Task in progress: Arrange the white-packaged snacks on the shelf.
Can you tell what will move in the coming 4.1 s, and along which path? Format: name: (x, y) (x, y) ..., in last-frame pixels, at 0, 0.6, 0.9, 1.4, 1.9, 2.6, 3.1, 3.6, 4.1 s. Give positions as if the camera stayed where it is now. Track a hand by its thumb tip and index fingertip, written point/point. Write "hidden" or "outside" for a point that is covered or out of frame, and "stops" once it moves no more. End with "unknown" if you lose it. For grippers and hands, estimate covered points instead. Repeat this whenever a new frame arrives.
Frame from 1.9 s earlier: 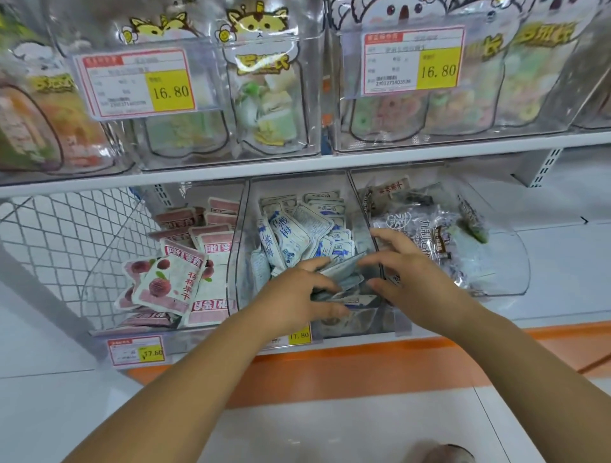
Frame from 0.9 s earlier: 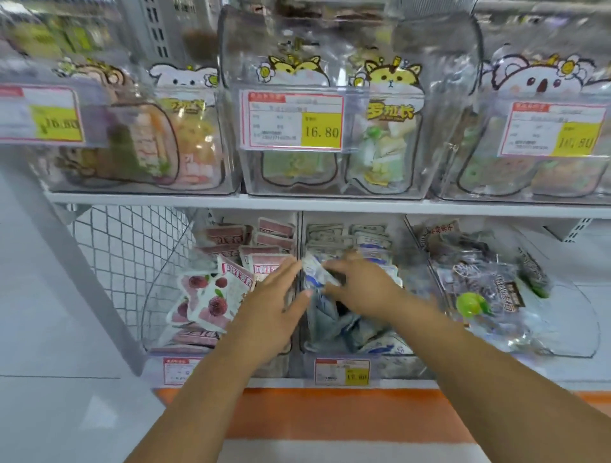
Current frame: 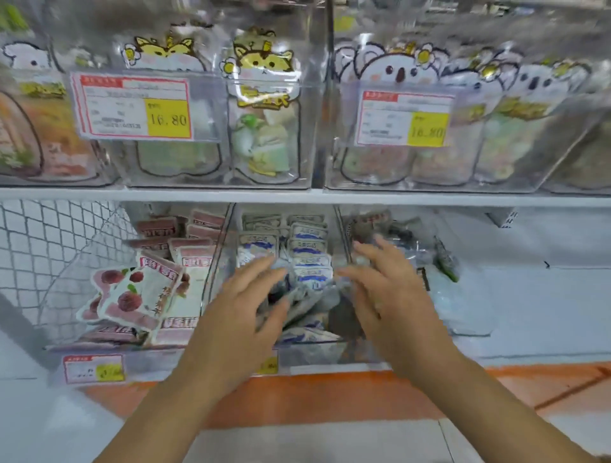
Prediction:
pink and white dried fruit packet: hidden (382, 279) (382, 279) (382, 279) (382, 279) (382, 279) (388, 266) (383, 253) (192, 257)
clear dark plum packet with green mark: (403, 263) (404, 249) (418, 248) (411, 273) (421, 251) (432, 241) hidden hidden hidden
left hand: (289, 300)/(293, 263) (385, 295)/(376, 251) (384, 306)/(378, 255) (382, 304)/(373, 258) (384, 305)/(375, 257) (377, 307)/(371, 260) (381, 299)/(369, 247) (372, 278)/(376, 252) (203, 261)/(195, 248)
right hand: (353, 287)/(338, 270) (412, 265)/(412, 236) (421, 266)/(422, 221) (405, 318)/(403, 258) (418, 249)/(443, 230) (389, 294)/(384, 280) (397, 257)/(390, 253) (418, 242)/(411, 231) (350, 303)/(341, 271)

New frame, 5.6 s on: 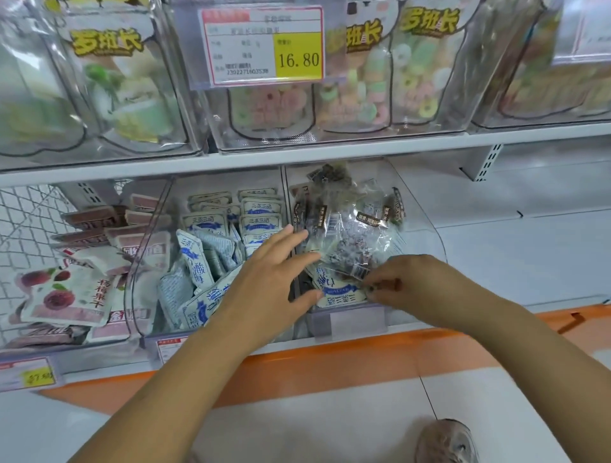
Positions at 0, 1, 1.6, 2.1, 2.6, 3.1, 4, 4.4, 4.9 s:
white and blue snack packet: (336, 289) (321, 285) (326, 250) (253, 241) (254, 245) (254, 245) hidden hidden hidden
white and blue snack packet: hidden hidden hidden hidden hidden (398, 248) (219, 248) stops
left hand: (325, 289)/(324, 248) (322, 304)/(324, 256) (333, 268)/(325, 226) (263, 241)/(232, 194) (358, 299)/(354, 269) (380, 301)/(376, 230) (322, 276)/(315, 230) (323, 285)/(306, 218) (343, 294)/(330, 263)
right hand: (366, 289)/(354, 280) (315, 301)/(313, 265) (341, 236)/(328, 242) (384, 272)/(372, 232) (386, 264)/(377, 207) (404, 245)/(407, 206) (340, 258)/(350, 222) (343, 272)/(344, 246) (372, 248)/(364, 252)

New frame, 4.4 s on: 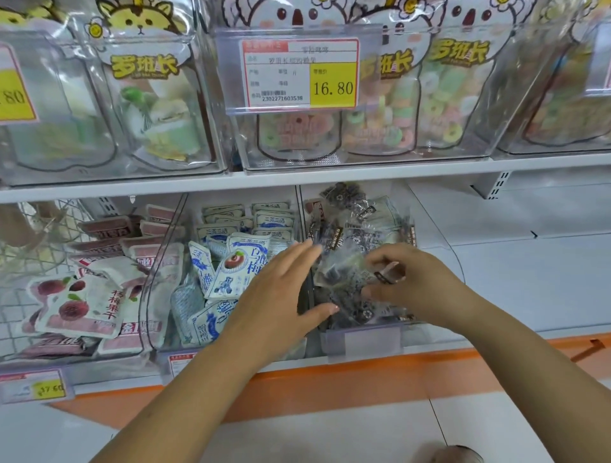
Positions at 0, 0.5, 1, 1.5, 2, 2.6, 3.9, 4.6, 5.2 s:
white and blue snack packet: hidden (355, 266) (357, 271) (367, 255) (261, 237) (240, 266) stops
pink and white dried fruit packet: hidden hidden hidden hidden hidden (327, 278) (347, 261) (284, 231) (100, 270)
left hand: (339, 304)/(323, 235) (360, 314)/(346, 281) (358, 320)/(363, 284) (361, 271)/(347, 207) (255, 233)/(230, 232) (330, 299)/(320, 241) (326, 286)/(313, 229) (282, 224)/(284, 224) (96, 258)/(90, 256)
right hand: (359, 290)/(360, 264) (388, 267)/(379, 270) (367, 287)/(355, 256) (381, 257)/(362, 250) (353, 295)/(346, 258) (378, 264)/(358, 241) (367, 241)/(361, 243) (356, 253)/(362, 227) (243, 287)/(247, 256)

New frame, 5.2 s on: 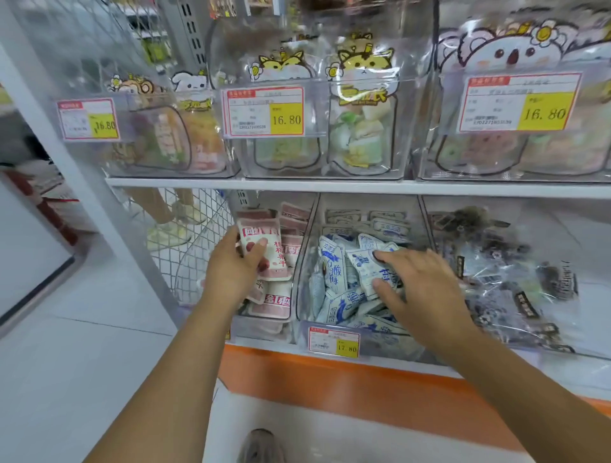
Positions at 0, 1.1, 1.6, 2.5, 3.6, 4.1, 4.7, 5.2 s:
pink and white dried fruit packet: (263, 248) (287, 259) stops
white and blue snack packet: hidden hidden hidden (561, 242) (482, 261) (392, 242) stops
pink and white dried fruit packet: hidden hidden (506, 294) (568, 284) (460, 314) (332, 279) (400, 290) (390, 308)
left hand: (263, 238)/(257, 236) (461, 279)/(445, 234) (459, 282)/(442, 235) (486, 294)/(467, 238) (465, 257)/(461, 245) (325, 229)/(316, 223) (398, 237)/(395, 236) (382, 243)/(393, 248)
right hand: (374, 281)/(376, 255) (486, 269)/(473, 248) (491, 273)/(507, 250) (556, 237)/(575, 219) (498, 260)/(505, 247) (470, 208)/(466, 200) (509, 254)/(515, 249) (470, 273)/(467, 272)

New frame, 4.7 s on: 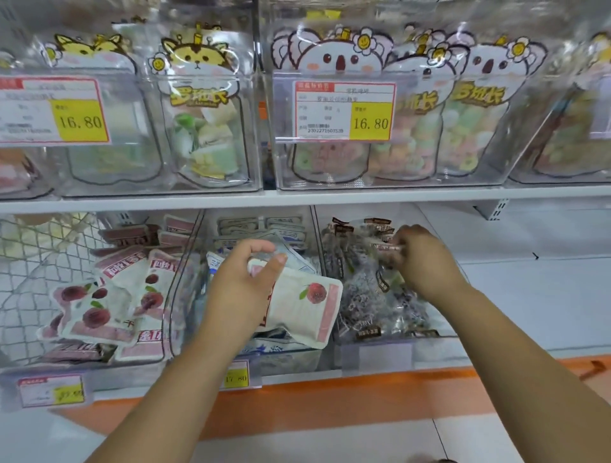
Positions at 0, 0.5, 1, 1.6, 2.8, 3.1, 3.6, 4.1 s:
pink and white dried fruit packet: (296, 302) (286, 323) (118, 309) (52, 332) stops
pink and white dried fruit packet: hidden (328, 294) (186, 264) (145, 258) stops
pink and white dried fruit packet: hidden hidden hidden hidden hidden hidden (361, 282) (335, 265)
left hand: (282, 250)/(278, 249) (262, 259)/(275, 263) (71, 312)/(61, 287) (242, 311)/(235, 261) (346, 311)/(337, 265) (345, 312)/(338, 264) (353, 303)/(336, 241) (340, 265)/(320, 245)
right hand: (392, 251)/(396, 246) (347, 282)/(346, 280) (169, 249)/(180, 248) (315, 311)/(301, 293) (356, 288)/(352, 281) (357, 290)/(359, 286) (367, 270)/(365, 270) (376, 258)/(359, 255)

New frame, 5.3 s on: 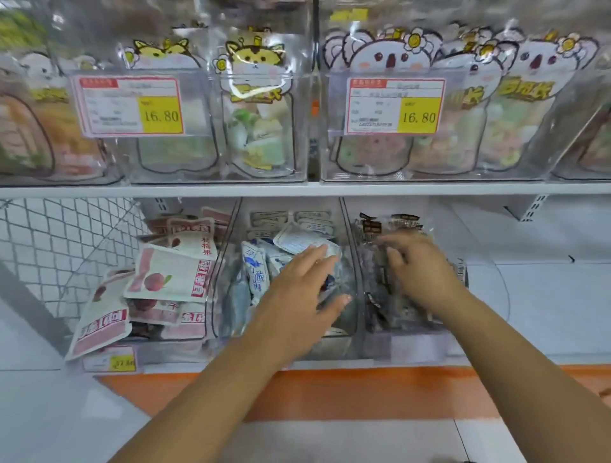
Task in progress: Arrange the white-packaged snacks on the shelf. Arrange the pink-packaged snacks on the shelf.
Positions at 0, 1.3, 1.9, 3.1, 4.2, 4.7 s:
pink and white dried fruit packet: (172, 274) (172, 274) (172, 274) (172, 274) (201, 274) (175, 277)
left hand: (347, 290)/(337, 246) (381, 288)/(370, 243) (372, 265)/(364, 234) (450, 321)/(456, 275) (184, 265)/(183, 235) (132, 332)/(132, 275)
right hand: (389, 251)/(377, 241) (393, 258)/(390, 236) (397, 244)/(383, 241) (474, 279)/(460, 250) (233, 265)/(222, 240) (162, 307)/(186, 274)

